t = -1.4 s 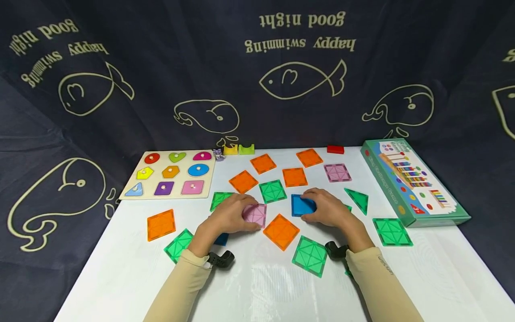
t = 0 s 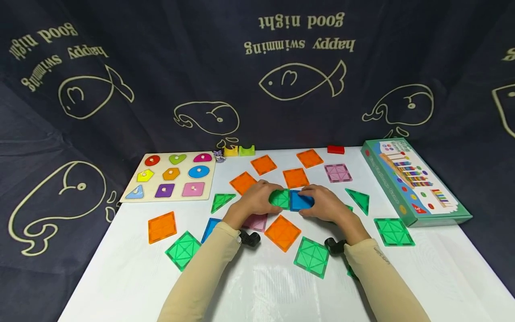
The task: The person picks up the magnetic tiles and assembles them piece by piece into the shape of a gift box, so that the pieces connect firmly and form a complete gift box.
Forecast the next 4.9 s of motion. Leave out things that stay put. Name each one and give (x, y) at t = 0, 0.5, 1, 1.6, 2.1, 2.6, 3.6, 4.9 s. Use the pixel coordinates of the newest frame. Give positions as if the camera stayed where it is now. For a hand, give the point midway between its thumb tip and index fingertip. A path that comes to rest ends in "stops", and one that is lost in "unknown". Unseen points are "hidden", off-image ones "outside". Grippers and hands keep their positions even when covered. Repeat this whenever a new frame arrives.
pink square magnetic tile: (255, 220) (255, 220) (252, 220) (252, 210) (253, 205) stops
left hand: (284, 200) (265, 211) (254, 222) (254, 212) (256, 206) stops

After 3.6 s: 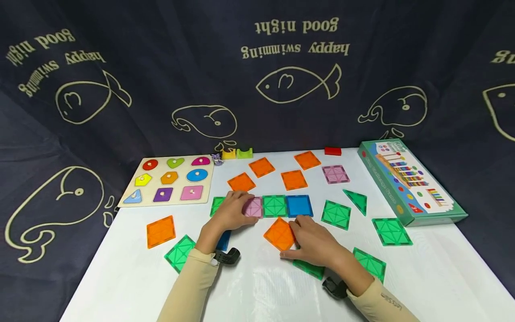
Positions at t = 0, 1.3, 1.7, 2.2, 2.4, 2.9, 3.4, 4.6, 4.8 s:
green square magnetic tile: (310, 261) (310, 257) (310, 241) (304, 230) stops
green square magnetic tile: (336, 215) (336, 215) (336, 215) (336, 215) (336, 215) (335, 214) (336, 215) (321, 205) (321, 204)
left hand: (257, 209) (256, 209) (256, 209) (256, 209) (256, 209) (256, 209) (256, 209) (246, 204) (235, 202)
right hand: (287, 244) (307, 261) (307, 244) (301, 233) (301, 233) (327, 217) (332, 218) (314, 209) (314, 209)

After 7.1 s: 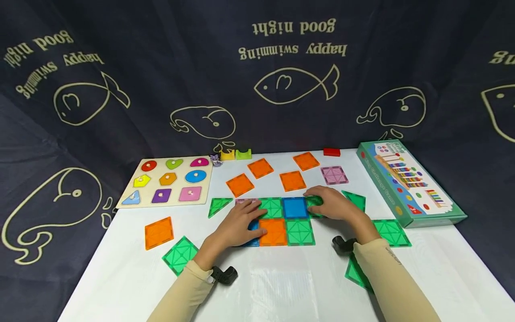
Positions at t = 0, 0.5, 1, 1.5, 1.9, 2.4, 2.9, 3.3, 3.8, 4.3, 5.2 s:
orange square magnetic tile: (292, 181) (292, 181) (302, 187) (325, 222) (328, 233) stops
pink square magnetic tile: (334, 175) (334, 175) (334, 175) (334, 175) (334, 175) (334, 175) (334, 175) (334, 175) (332, 175) (327, 176) (311, 180)
right hand: (307, 202) (292, 184) (304, 188) (326, 224) (329, 237) (326, 231) (325, 214) (322, 217) (330, 177) (331, 179) (312, 184)

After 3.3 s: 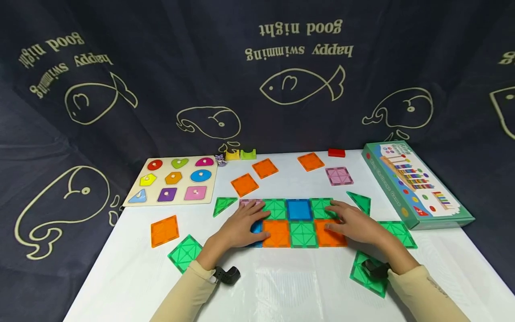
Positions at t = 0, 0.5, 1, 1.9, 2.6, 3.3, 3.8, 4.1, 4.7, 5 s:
pink square magnetic tile: (339, 176) (337, 176) (332, 176) (316, 181) (296, 189) stops
orange square magnetic tile: (245, 185) (245, 185) (245, 185) (245, 185) (245, 185) (245, 185) (247, 184) (247, 182) (268, 186) (274, 189)
right hand: (327, 218) (335, 178) (336, 180) (317, 184) (293, 193) unknown

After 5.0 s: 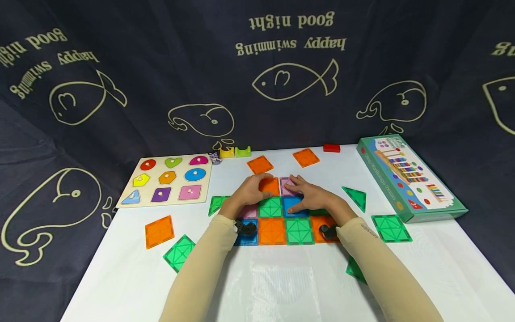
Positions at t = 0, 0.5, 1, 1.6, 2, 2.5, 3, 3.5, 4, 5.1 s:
green square magnetic tile: (357, 270) (357, 270) (357, 270) (357, 270) (363, 267) (351, 260) (315, 259) (304, 260) stops
left hand: (274, 185) (270, 191) (271, 212) stops

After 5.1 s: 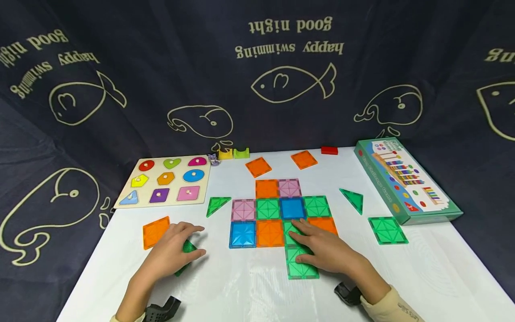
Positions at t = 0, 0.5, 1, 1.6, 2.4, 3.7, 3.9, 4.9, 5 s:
pink square magnetic tile: (243, 209) (243, 209) (243, 209) (243, 209) (243, 209) (247, 203) (252, 201) stops
green square magnetic tile: (182, 255) (182, 252) (210, 253) (269, 265) stops
left hand: (206, 243) (194, 253) (220, 256) (278, 272) (281, 263) (247, 202) (253, 200) stops

